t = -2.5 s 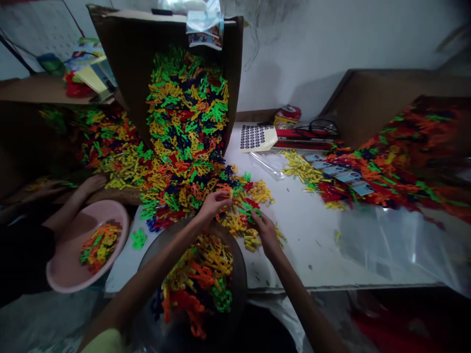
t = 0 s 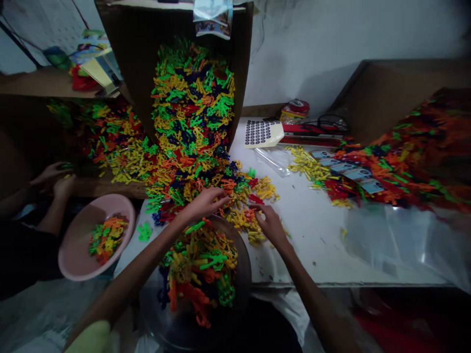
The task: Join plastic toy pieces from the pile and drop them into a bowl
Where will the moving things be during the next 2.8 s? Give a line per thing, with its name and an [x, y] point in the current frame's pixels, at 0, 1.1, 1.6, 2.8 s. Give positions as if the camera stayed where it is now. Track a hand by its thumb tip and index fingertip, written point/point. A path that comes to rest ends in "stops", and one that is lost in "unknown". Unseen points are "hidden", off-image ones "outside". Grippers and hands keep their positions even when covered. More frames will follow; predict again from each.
orange plastic toy figure: hidden [261, 204] [250, 204] [241, 211]
yellow plastic toy stick: hidden hidden [230, 204] [220, 210]
left hand: [229, 198]/[227, 203] [238, 208]/[242, 206] [233, 201]/[229, 208] [225, 210]/[228, 207]
right hand: [253, 211]/[246, 206] [259, 208]/[258, 205] [252, 207]/[250, 209] [244, 215]/[241, 211]

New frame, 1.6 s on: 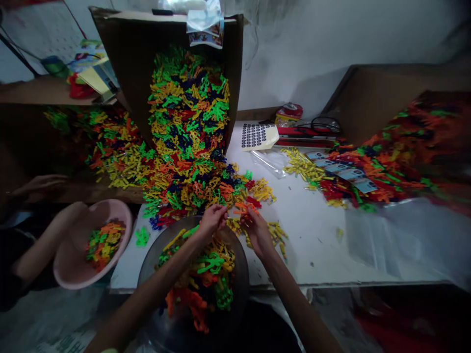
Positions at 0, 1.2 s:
orange plastic toy figure: [247, 207] [238, 214]
yellow plastic toy stick: [227, 207] [217, 213]
left hand: [230, 204]/[226, 211] [222, 213]/[225, 209]
right hand: [249, 209]/[247, 211] [241, 217]/[238, 214]

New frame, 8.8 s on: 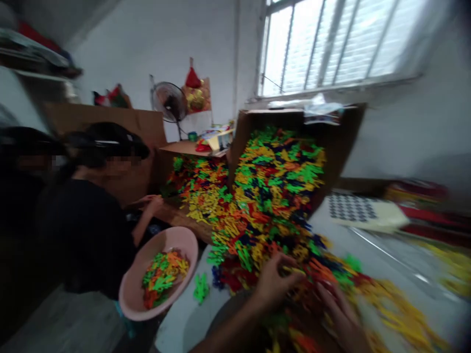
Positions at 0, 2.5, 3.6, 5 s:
yellow plastic toy stick: hidden [346, 329] [293, 337] hidden
left hand: [304, 274]/[297, 267] outside/[349, 327] outside [261, 277]/[262, 279]
right hand: [316, 299]/[311, 282] outside outside [323, 322]/[307, 303]

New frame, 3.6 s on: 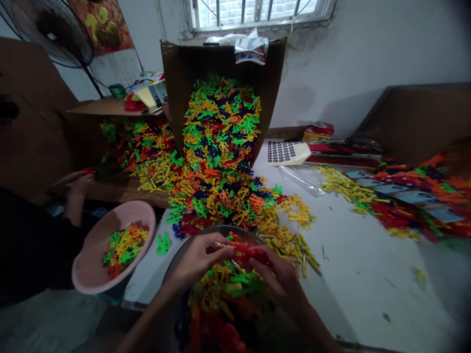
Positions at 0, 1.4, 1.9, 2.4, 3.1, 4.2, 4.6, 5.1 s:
red plastic toy figure: [249, 254] [223, 293] [223, 293] [223, 293] [223, 293] [223, 293] [223, 293] hidden
orange plastic toy figure: hidden [257, 204] [256, 202] [241, 199] [239, 204] [239, 206] [243, 204] [241, 248]
left hand: [237, 250]/[236, 251] [213, 218]/[214, 220] [226, 201]/[221, 204] [231, 195]/[227, 195] [230, 199]/[230, 201] [235, 200]/[232, 203] [235, 200]/[231, 205] [219, 206]/[217, 221]
right hand: [251, 259]/[244, 254] [254, 230]/[245, 223] [254, 209]/[253, 207] [243, 197]/[241, 197] [241, 201]/[237, 201] [242, 204]/[239, 205] [241, 203]/[238, 205] [264, 218]/[254, 221]

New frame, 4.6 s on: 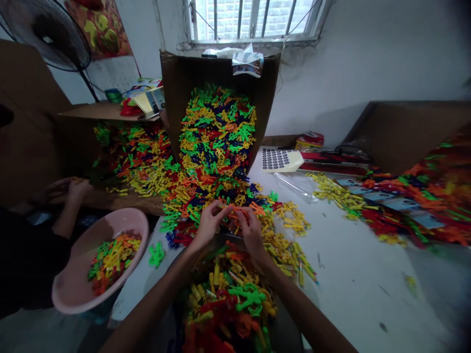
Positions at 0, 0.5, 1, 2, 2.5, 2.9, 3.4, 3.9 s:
orange plastic toy figure: [239, 212] [238, 257] [238, 257] hidden hidden hidden hidden hidden
dark blue plastic toy figure: hidden hidden hidden [301, 237] [303, 239] [277, 224] [269, 228] [258, 251]
yellow plastic toy stick: hidden hidden hidden hidden hidden [261, 212] [248, 222] [250, 246]
left hand: [232, 208]/[227, 213] [216, 214]/[213, 230] [238, 216]/[237, 219] [272, 237]/[271, 233] unknown
right hand: [238, 211]/[235, 213] [261, 226]/[251, 229] [255, 239]/[254, 229] [309, 236]/[306, 236] [310, 237]/[307, 238] [281, 224]/[278, 223] [269, 230]/[267, 228] [264, 257]/[254, 247]

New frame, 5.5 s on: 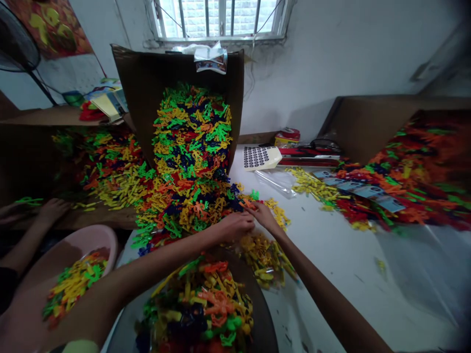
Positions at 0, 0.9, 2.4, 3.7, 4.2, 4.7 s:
orange plastic toy figure: [250, 205] [232, 236] [206, 335] stops
yellow plastic toy stick: hidden [214, 238] [198, 307] [198, 307] hidden hidden
green plastic toy figure: hidden hidden hidden [260, 219] [249, 228] [249, 240]
yellow plastic toy stick: hidden hidden hidden [243, 210] [235, 226] [235, 236]
left hand: [248, 231]/[248, 232] [206, 249]/[207, 240] [256, 228]/[254, 229] [243, 210]/[240, 210] [233, 231]/[231, 225] [234, 238]/[231, 235]
right hand: [246, 207]/[247, 210] [222, 251]/[222, 252] [256, 214]/[254, 211] [263, 225]/[262, 220] [248, 234]/[246, 229] [252, 248]/[246, 242]

